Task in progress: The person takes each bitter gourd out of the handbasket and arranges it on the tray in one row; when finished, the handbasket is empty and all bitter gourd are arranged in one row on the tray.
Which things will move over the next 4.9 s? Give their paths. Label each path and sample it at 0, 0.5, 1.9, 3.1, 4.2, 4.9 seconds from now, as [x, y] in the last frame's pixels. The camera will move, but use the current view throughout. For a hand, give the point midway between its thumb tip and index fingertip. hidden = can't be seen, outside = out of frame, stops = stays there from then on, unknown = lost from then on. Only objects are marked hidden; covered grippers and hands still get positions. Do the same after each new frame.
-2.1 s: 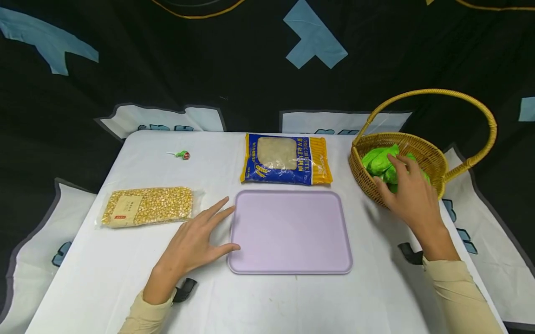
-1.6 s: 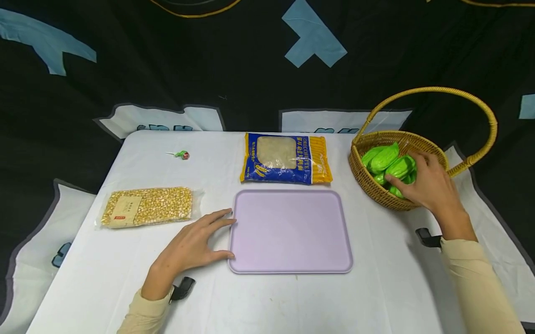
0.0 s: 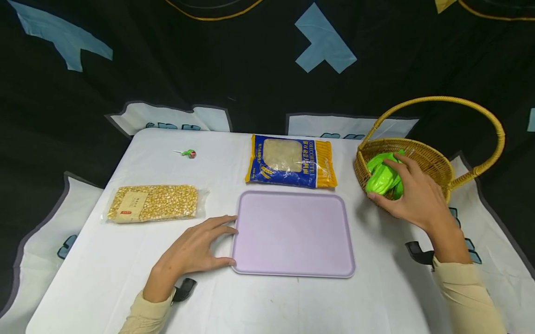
green bitter gourd: [382, 178] [339, 190] [259, 215] [249, 209] stops
right hand: [370, 179] [327, 192] [247, 216] [236, 212] [282, 188] [342, 168]

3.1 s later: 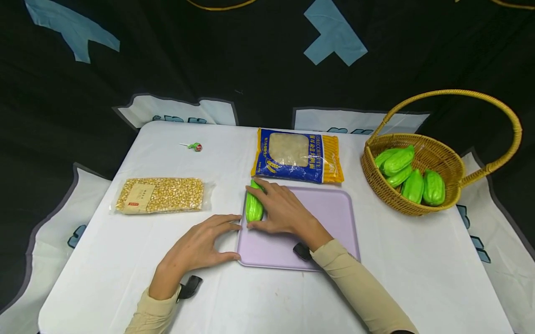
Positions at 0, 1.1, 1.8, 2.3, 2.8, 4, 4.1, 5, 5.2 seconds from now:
right hand: [241, 206] [288, 183] [349, 164] [380, 156] [385, 158] stops

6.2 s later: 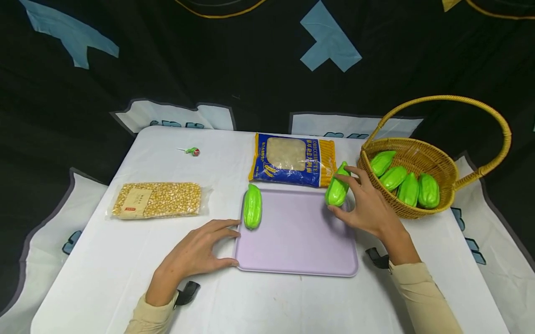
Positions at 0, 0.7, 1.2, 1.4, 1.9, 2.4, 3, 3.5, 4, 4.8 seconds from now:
green bitter gourd: [338, 187] [304, 204] [285, 205] [280, 205] [273, 207] [269, 207] [275, 207] stops
right hand: [326, 192] [292, 209] [274, 212] [269, 212] [262, 213] [259, 212] [260, 211] [270, 205] [299, 188] [356, 166]

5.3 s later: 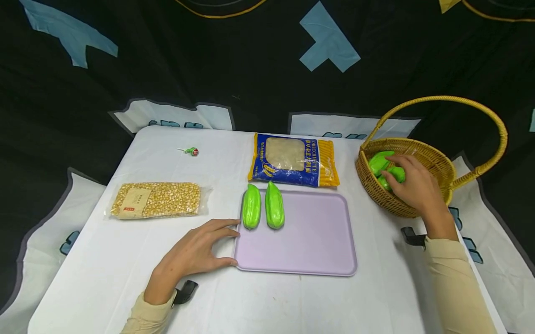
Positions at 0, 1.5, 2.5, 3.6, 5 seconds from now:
green bitter gourd: [393, 176] [391, 177] [397, 171] [367, 171] [305, 201]
right hand: [377, 167] [377, 175] [382, 172] [353, 177] [294, 211]

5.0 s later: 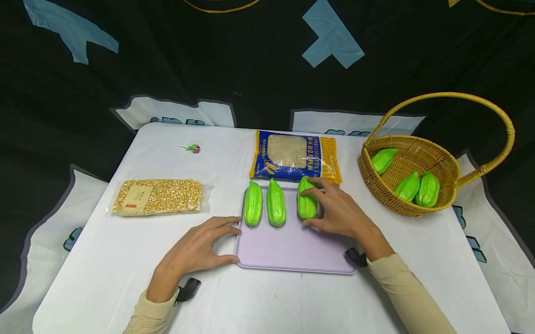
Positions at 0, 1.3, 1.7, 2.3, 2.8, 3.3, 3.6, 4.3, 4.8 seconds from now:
green bitter gourd: [307, 199] [288, 205] stops
right hand: [296, 209] [276, 212] [283, 208] [314, 187] [345, 170] [370, 160] [373, 163] stops

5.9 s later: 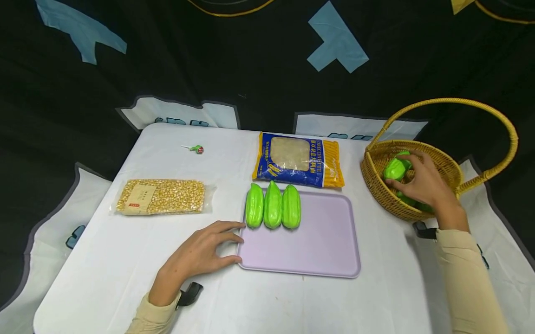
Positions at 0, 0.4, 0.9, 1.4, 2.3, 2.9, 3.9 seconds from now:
green bitter gourd: [396, 167] [397, 165] [383, 169] [356, 185] [321, 204] [311, 207] [309, 207]
right hand: [384, 169] [385, 169] [370, 176] [345, 192] [311, 213] [302, 215] [300, 215]

